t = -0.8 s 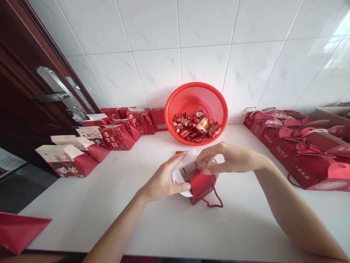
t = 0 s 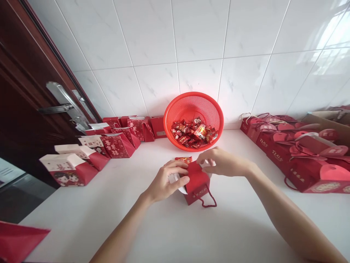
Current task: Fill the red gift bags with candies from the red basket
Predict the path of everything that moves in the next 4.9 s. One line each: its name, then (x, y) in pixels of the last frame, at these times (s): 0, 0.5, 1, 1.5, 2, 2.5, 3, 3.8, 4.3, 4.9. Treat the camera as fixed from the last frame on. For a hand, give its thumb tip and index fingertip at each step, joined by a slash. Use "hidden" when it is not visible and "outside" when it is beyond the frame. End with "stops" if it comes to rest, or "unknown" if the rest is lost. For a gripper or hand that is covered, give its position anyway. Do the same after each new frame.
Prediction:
red gift box with cord handles: (195, 183) (195, 185) (199, 183) (199, 184) (199, 185) (199, 183) (199, 182) (200, 184) (200, 181) (203, 184)
left hand: (189, 177)/(190, 175) (184, 180)/(192, 162) (196, 179)/(195, 167) (194, 174)/(196, 169) (194, 175)/(197, 173) (193, 174)/(193, 170) (185, 170)/(186, 164) (190, 180)/(194, 169) (198, 181)/(200, 179) (201, 184)/(204, 177)
right hand: (205, 168)/(200, 169) (203, 171)/(196, 167) (201, 171)/(200, 174) (201, 172)/(204, 172) (201, 172)/(200, 177) (203, 169)/(200, 168) (204, 174)/(202, 175) (202, 175)/(201, 177) (217, 180)/(215, 174) (198, 171)/(204, 170)

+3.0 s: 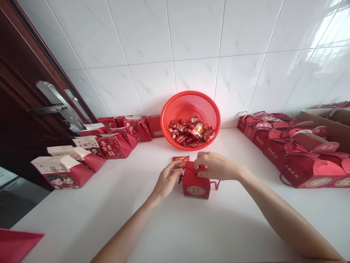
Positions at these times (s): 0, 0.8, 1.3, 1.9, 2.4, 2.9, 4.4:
left hand: (182, 169)/(184, 164) (187, 179)/(191, 169) (195, 180)/(197, 178) (198, 183)/(201, 176) (196, 182)/(201, 171) (188, 175)/(189, 165) (198, 179)/(194, 161)
right hand: (201, 173)/(199, 174) (199, 174)/(198, 176) (214, 178)/(212, 173) (195, 171)/(201, 169) (187, 168)/(198, 170) (191, 161)/(197, 158) (200, 162)/(205, 158)

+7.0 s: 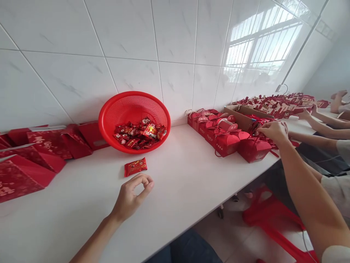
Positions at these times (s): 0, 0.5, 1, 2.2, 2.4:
red floral gift bag: (22, 178) (22, 178) (22, 178) (2, 184) (6, 180)
left hand: (152, 183)/(144, 193) (152, 184)/(145, 194) (151, 183)/(145, 193) outside outside/(7, 157)
right hand: (256, 129)/(258, 133) (250, 126)/(251, 131) (243, 130)/(246, 127) (158, 191)/(160, 195) (159, 191)/(160, 195)

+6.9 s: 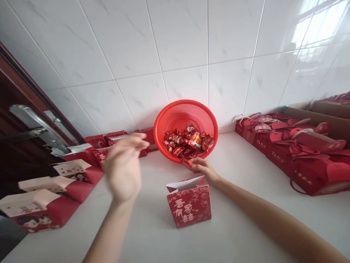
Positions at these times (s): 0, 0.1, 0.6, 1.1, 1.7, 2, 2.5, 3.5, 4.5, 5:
red candy packet with gold label: hidden hidden hidden hidden hidden hidden hidden (172, 178) (186, 171) (187, 171)
right hand: (192, 166)/(191, 164) (194, 163)/(192, 162) (191, 174)/(190, 161) (191, 166)/(192, 162) (189, 172)/(189, 166) (190, 171)/(187, 165) (190, 169)/(187, 165) (193, 163)/(191, 162) (189, 169)/(187, 165) (189, 168)/(187, 166)

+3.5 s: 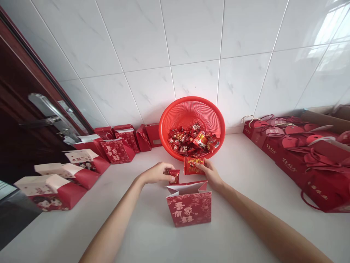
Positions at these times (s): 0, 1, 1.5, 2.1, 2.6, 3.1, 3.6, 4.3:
red candy packet with gold label: (173, 175) (188, 170) (188, 170) (188, 169) (187, 175) stops
left hand: (176, 180)/(176, 178) (186, 165)/(186, 169) (184, 166)/(185, 169) (185, 164)/(186, 169) (184, 154)/(187, 155) (191, 154)/(197, 152) (184, 146)/(188, 143) (184, 137)/(187, 134)
right hand: (196, 163)/(193, 161) (191, 168)/(189, 164) (191, 167)/(189, 165) (193, 166)/(190, 162) (191, 171)/(188, 167) stops

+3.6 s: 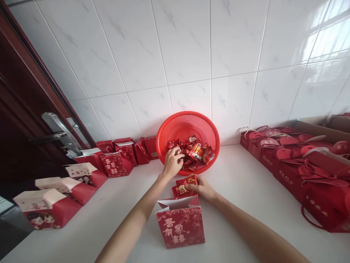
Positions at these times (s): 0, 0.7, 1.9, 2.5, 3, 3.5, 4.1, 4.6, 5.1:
orange-red snack packet: (187, 183) (187, 182) (189, 183) (191, 180) (191, 179) (195, 172) (195, 155) (195, 163) (206, 166)
red candy packet with gold label: (181, 190) (181, 189) (183, 187) (186, 184) (186, 183) (188, 176) (188, 157) (188, 162) (198, 179)
small dark wrapped candy: (178, 152) (180, 150) (177, 175) (178, 174) (179, 173) (175, 167) (164, 165) (170, 169) (179, 190)
left hand: (181, 159)/(185, 156) (181, 150)/(183, 146) (178, 171)/(177, 168) (179, 175)/(178, 168) (178, 174)/(176, 164) (174, 168)/(174, 161) (164, 166)/(165, 156) (168, 172)/(170, 164) (172, 208)/(178, 207)
right hand: (184, 186)/(181, 182) (185, 186)/(183, 181) (186, 183)/(183, 178) (189, 177)/(186, 176) (189, 177)/(187, 175) (190, 170)/(191, 169) (193, 150)/(190, 151) (192, 153)/(189, 154) (199, 165)/(198, 165)

